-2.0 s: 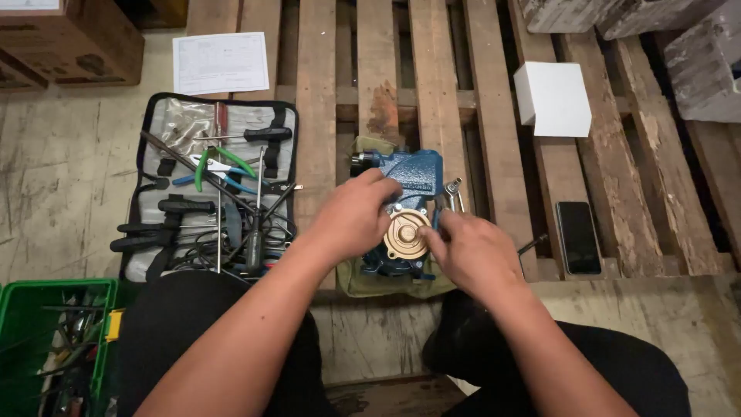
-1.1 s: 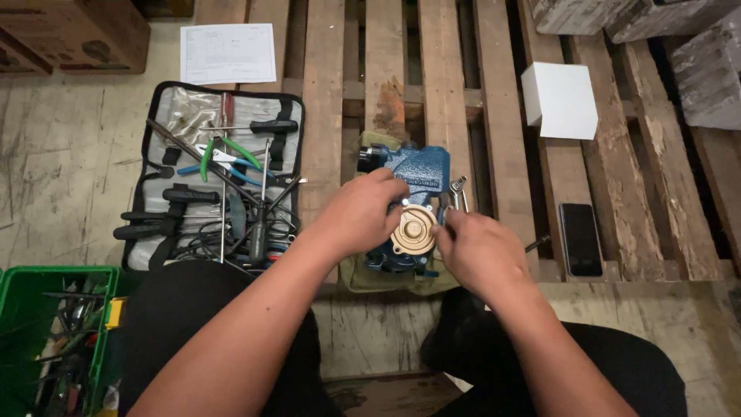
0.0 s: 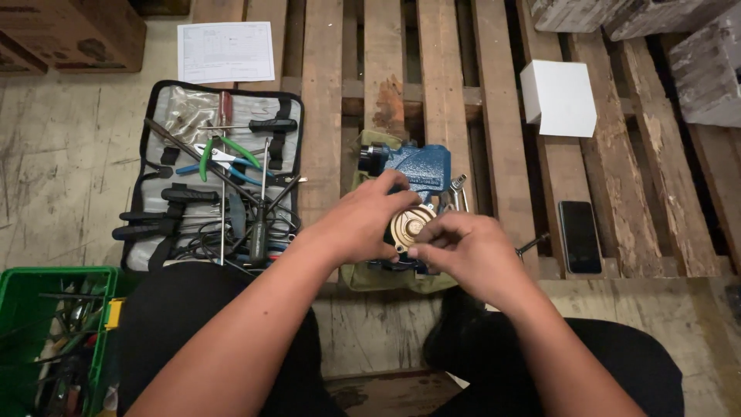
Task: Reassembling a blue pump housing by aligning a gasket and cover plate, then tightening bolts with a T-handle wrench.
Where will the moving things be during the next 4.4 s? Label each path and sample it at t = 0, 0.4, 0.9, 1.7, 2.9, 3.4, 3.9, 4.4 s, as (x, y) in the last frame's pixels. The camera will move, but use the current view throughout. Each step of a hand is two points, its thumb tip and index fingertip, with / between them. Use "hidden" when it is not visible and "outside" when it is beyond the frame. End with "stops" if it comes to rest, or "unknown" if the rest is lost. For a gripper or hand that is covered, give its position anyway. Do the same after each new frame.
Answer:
left hand: (393, 264)/(416, 202) (393, 264)/(412, 204) (391, 262)/(412, 204) (387, 253)/(408, 201) (382, 245)/(404, 197) (379, 233)/(401, 195) stops
right hand: (412, 253)/(417, 239) (405, 248)/(399, 240) (403, 256)/(401, 252) (393, 250)/(404, 245) (390, 250)/(404, 244) (390, 253)/(404, 252) (390, 251)/(405, 254) (392, 259)/(400, 253)

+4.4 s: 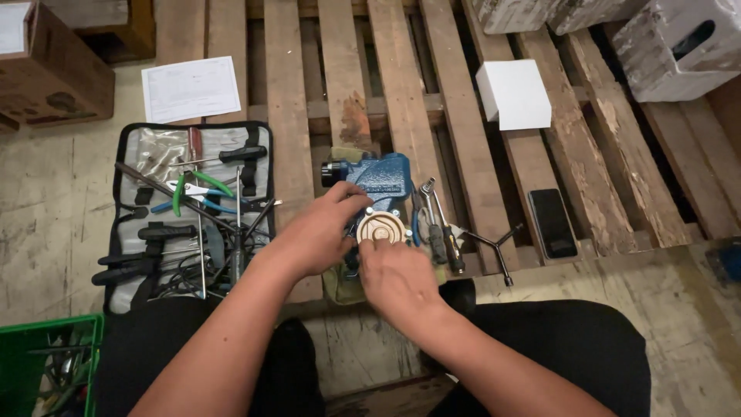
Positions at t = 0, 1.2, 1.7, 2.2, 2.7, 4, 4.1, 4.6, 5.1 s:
black Y-shaped socket wrench: (496, 244) (492, 246) (490, 239) (524, 203) (473, 206) (424, 174) (399, 178) (365, 202) (360, 210)
left hand: (348, 243)/(368, 205) (372, 217)/(370, 210) (371, 221)/(369, 212) (376, 224)/(371, 208) (395, 244)/(397, 174) (348, 202)/(352, 187) (347, 205)/(352, 195) (370, 216)/(375, 202) (370, 212)/(366, 213)
right hand: (367, 269)/(374, 261) (498, 233)/(497, 230) (490, 246)/(491, 240) (528, 209)/(522, 190) (481, 209)/(460, 194) (419, 189)/(423, 173) (407, 195)/(407, 181) (375, 204)/(372, 197) (369, 208)/(342, 194)

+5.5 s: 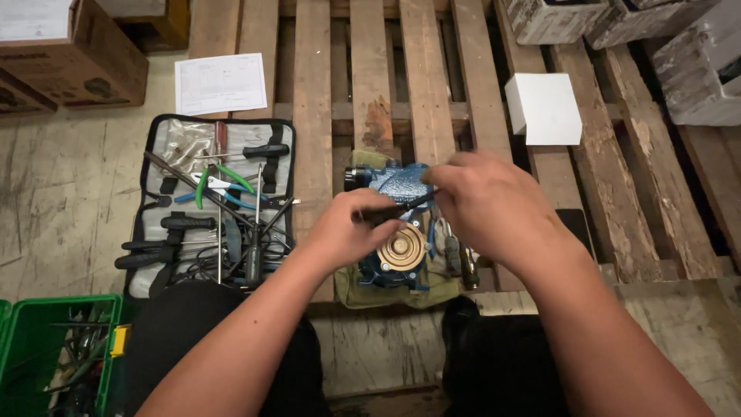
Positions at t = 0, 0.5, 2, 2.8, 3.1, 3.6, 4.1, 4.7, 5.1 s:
black Y-shaped socket wrench: (399, 210) (405, 227) (398, 196) (402, 199) (396, 211) (389, 182) (399, 198) (410, 174) (395, 206)
left hand: (403, 223)/(400, 218) (396, 222)/(403, 220) (410, 208)/(397, 219) (412, 218)/(413, 210) (398, 234)/(394, 230) (400, 234)/(394, 233) (409, 211)/(410, 217) (408, 202)/(404, 203) (403, 219)/(398, 223)
right hand: (440, 188)/(427, 182) (408, 209)/(372, 193) (423, 228)/(445, 245) (423, 242)/(414, 208) (372, 183)/(390, 177) (390, 248)/(392, 206) (413, 149)/(412, 146) (377, 234)/(384, 207) (422, 225)/(410, 206)

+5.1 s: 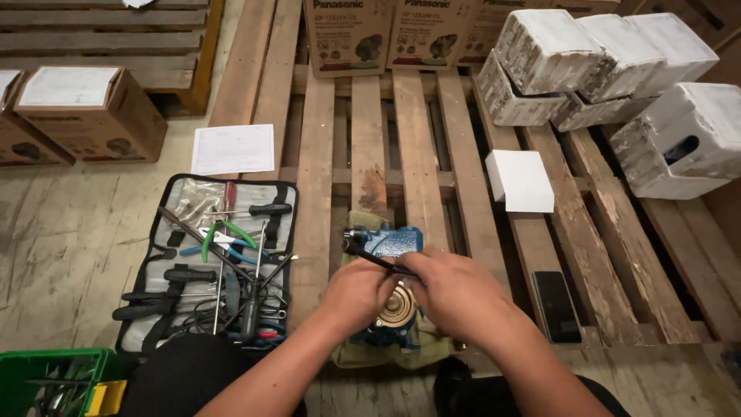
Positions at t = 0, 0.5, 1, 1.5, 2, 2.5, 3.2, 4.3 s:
black Y-shaped socket wrench: (388, 265) (385, 272) (388, 261) (388, 273) (382, 269) (383, 256) (427, 250) (377, 244)
left hand: (395, 277)/(390, 281) (400, 274)/(386, 280) (400, 274)/(384, 272) (391, 280)/(381, 283) (393, 277)/(390, 283) (385, 299)/(400, 271) (401, 280)/(395, 268) (399, 279)/(402, 275)
right hand: (412, 283)/(401, 265) (390, 277)/(394, 267) (404, 259)/(402, 263) (407, 252)/(363, 246) (385, 251)/(402, 255) (372, 309)/(390, 304) (311, 244)/(333, 252) (364, 255)/(382, 238)

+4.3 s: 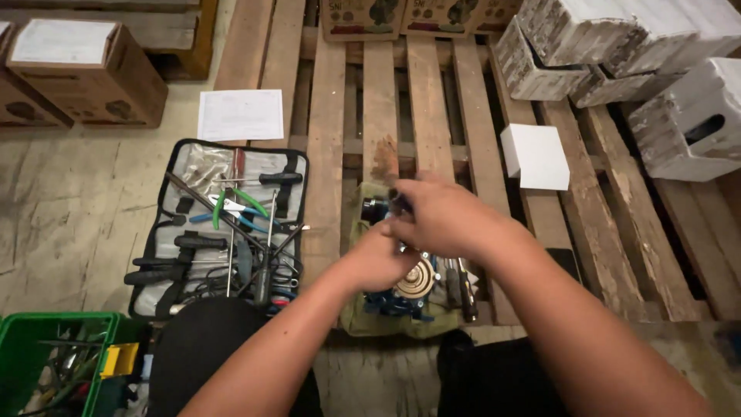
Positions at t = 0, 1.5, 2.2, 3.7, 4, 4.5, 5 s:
black Y-shaped socket wrench: (399, 214) (446, 262) (444, 255) (445, 264) (448, 261) (449, 270) (496, 254)
left hand: (420, 250)/(422, 247) (448, 277)/(442, 277) (440, 275)/(440, 266) (447, 282)/(439, 283) (452, 274)/(436, 276) (462, 278)/(447, 285) (455, 278)/(460, 268)
right hand: (389, 224)/(406, 208) (451, 281)/(473, 263) (478, 232)/(472, 226) (420, 220)/(431, 222) (485, 267)/(508, 294) (442, 201)/(457, 200) (398, 285)/(406, 262)

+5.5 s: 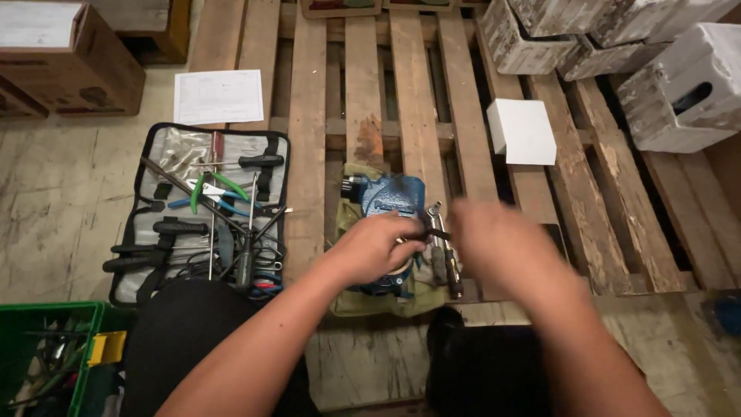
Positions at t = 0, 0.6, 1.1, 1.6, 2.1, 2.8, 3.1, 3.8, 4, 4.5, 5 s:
black Y-shaped socket wrench: (426, 233) (413, 211) (411, 222) (367, 220) (365, 224) (392, 253) (377, 249) (322, 247) (364, 236) (395, 253) (366, 245)
blue pump housing: (390, 211) (390, 211) (390, 211) (390, 211) (390, 211) (390, 211) (390, 211) (390, 211) (390, 211) (380, 229) (384, 229)
left hand: (421, 246)/(424, 242) (415, 244)/(412, 248) (393, 243)/(400, 239) (382, 254)/(378, 251) (376, 267)/(362, 262) (394, 268)/(385, 266) (381, 266)/(383, 266) (392, 268)/(391, 248) (388, 264)/(398, 245) (384, 265)/(396, 251) (381, 269)/(386, 255)
right hand: (462, 226)/(460, 234) (400, 221)/(401, 205) (394, 206)/(411, 207) (359, 239)/(368, 229) (355, 236)/(374, 233) (351, 217)/(344, 178) (419, 236)/(433, 248) (298, 264)/(324, 249) (309, 216)/(317, 221) (372, 195)/(385, 221) (400, 275)/(380, 241)

